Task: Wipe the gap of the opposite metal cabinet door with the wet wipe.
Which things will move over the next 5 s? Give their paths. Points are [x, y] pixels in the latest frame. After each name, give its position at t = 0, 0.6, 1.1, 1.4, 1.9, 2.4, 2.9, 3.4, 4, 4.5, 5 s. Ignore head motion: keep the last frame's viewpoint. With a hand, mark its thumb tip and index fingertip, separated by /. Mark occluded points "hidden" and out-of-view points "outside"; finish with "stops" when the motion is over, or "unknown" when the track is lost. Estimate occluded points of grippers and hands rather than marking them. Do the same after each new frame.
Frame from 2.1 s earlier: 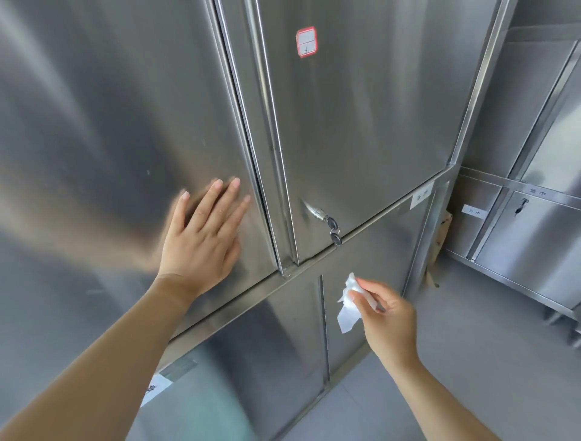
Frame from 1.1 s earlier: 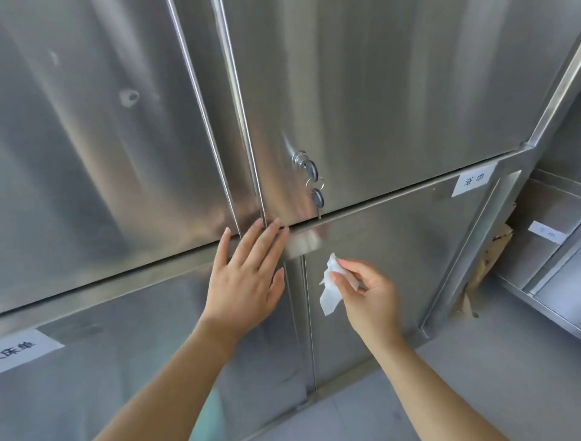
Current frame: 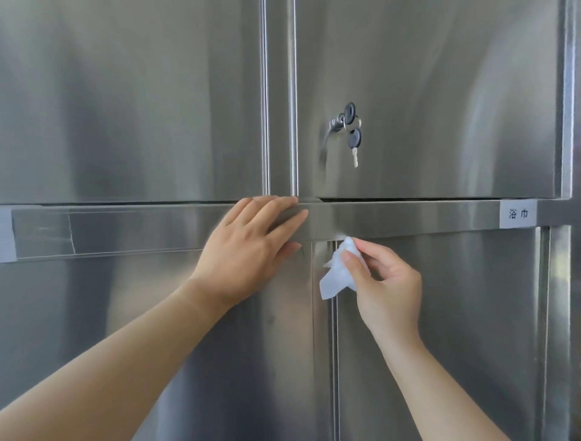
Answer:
white wet wipe: [340, 270] [331, 279] [329, 273] [328, 282] [331, 294] [330, 275] [330, 301] [331, 321] [332, 334] [333, 329] [332, 358]
left hand: [293, 234]/[296, 207] [293, 232]/[299, 212] [291, 233]/[299, 213] [290, 232]/[298, 214] [289, 233]/[301, 215] [289, 273]/[301, 246] [290, 271]/[302, 246] [290, 271]/[301, 246] [288, 276]/[299, 248] [299, 321]/[306, 289] [297, 320]/[305, 289]
right hand: [348, 253]/[351, 239] [336, 264]/[341, 250] [332, 256]/[338, 247] [332, 266]/[339, 257] [331, 279]/[338, 268] [332, 258]/[338, 248] [331, 287]/[339, 275] [329, 304]/[341, 294] [330, 318]/[338, 304] [332, 315]/[339, 304] [330, 341]/[341, 331]

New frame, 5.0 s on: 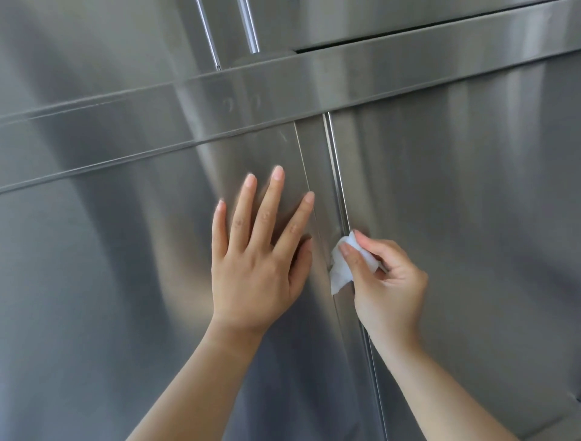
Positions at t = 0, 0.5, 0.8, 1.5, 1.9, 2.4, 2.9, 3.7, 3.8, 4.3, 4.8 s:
white wet wipe: [348, 262] [349, 266] [348, 270] [356, 297] [354, 299] [358, 312] [361, 333] [364, 344] [365, 352] [371, 364] [370, 375]
left hand: [298, 229]/[300, 189] [300, 228]/[301, 190] [300, 231]/[300, 191] [318, 292]/[314, 254] [318, 293]/[315, 255] [319, 300]/[317, 261] [328, 332]/[321, 296] [329, 334]/[323, 298] [330, 333]/[322, 297] [331, 333]/[323, 296] [334, 340]/[325, 300]
right hand: [344, 245]/[353, 231] [347, 249]/[356, 236] [348, 256]/[357, 245] [352, 277]/[359, 267] [354, 283]/[360, 272] [356, 295]/[364, 285] [363, 317]/[367, 313] [364, 330]/[369, 324] [366, 338]/[372, 331] [373, 352]/[379, 343] [373, 364]/[376, 355]

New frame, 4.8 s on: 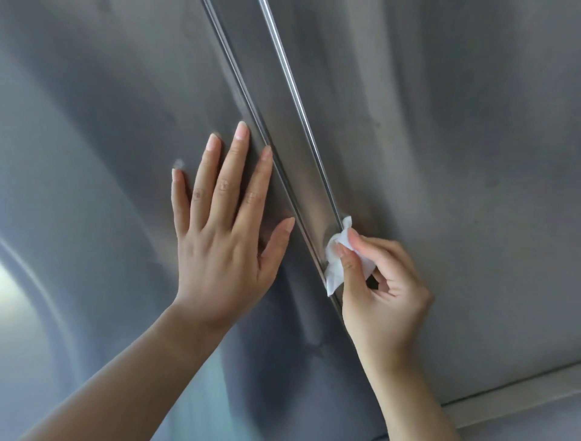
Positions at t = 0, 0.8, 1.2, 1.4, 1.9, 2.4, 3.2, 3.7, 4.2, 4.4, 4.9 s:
white wet wipe: [343, 257] [344, 255] [341, 247] [347, 266] [351, 278] [359, 304] [360, 309] [359, 304] [362, 308] [368, 323] [374, 347]
left hand: [282, 207]/[257, 145] [293, 232]/[280, 182] [291, 234]/[277, 181] [291, 232]/[279, 182] [308, 252]/[304, 198] [308, 254]/[307, 207] [311, 260]/[315, 215] [313, 263]/[321, 219] [322, 279]/[308, 237] [336, 308]/[312, 271] [347, 333]/[321, 299]
right hand: [349, 245]/[351, 231] [350, 244]/[355, 230] [347, 234]/[349, 222] [352, 256]/[356, 244] [355, 265]/[359, 251] [363, 292]/[365, 278] [363, 298]/[369, 289] [363, 294]/[369, 278] [362, 297]/[367, 286] [368, 315]/[373, 302] [376, 332]/[382, 325]

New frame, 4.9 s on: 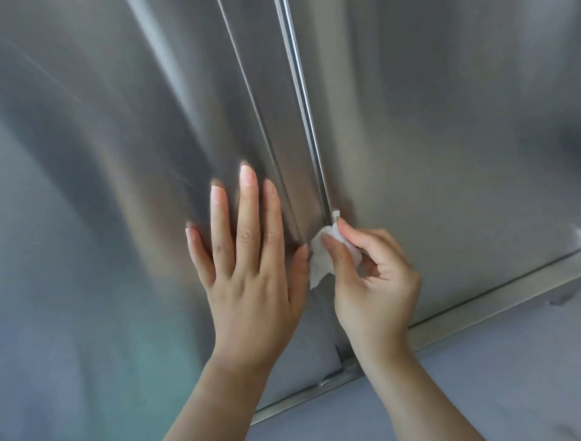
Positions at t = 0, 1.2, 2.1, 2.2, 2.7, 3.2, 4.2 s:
white wet wipe: [329, 253] [336, 284] [345, 325] [346, 325] [347, 335] [347, 331] [355, 354]
left hand: [295, 236]/[261, 180] [293, 248]/[267, 198] [296, 305]/[288, 269] [297, 305]/[290, 270] [298, 306]/[291, 270] [300, 307]/[291, 268] [309, 332]/[308, 293]
right hand: [332, 238]/[340, 222] [337, 271]/[343, 257] [346, 313]/[352, 303] [349, 316]/[352, 307] [350, 325]/[353, 313] [348, 319]/[354, 305] [358, 343]/[359, 333]

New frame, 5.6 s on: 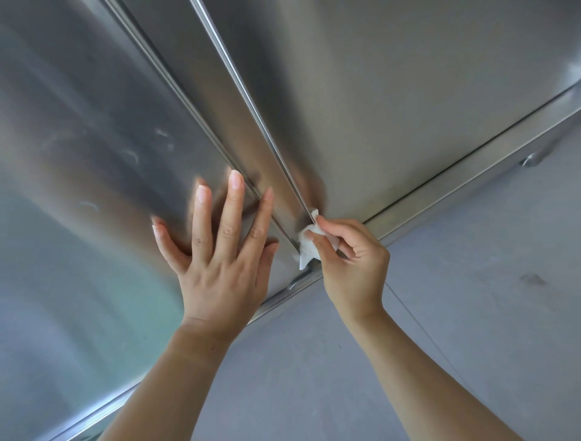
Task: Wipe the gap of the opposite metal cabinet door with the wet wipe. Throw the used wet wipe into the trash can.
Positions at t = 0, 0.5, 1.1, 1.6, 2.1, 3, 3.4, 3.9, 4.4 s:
white wet wipe: [314, 242] [309, 234] [578, 11] hidden hidden hidden hidden hidden hidden
left hand: [263, 229]/[256, 186] [257, 239]/[253, 189] [352, 168]/[296, 123] unknown
right hand: [316, 233]/[318, 217] [313, 223]/[314, 206] outside unknown

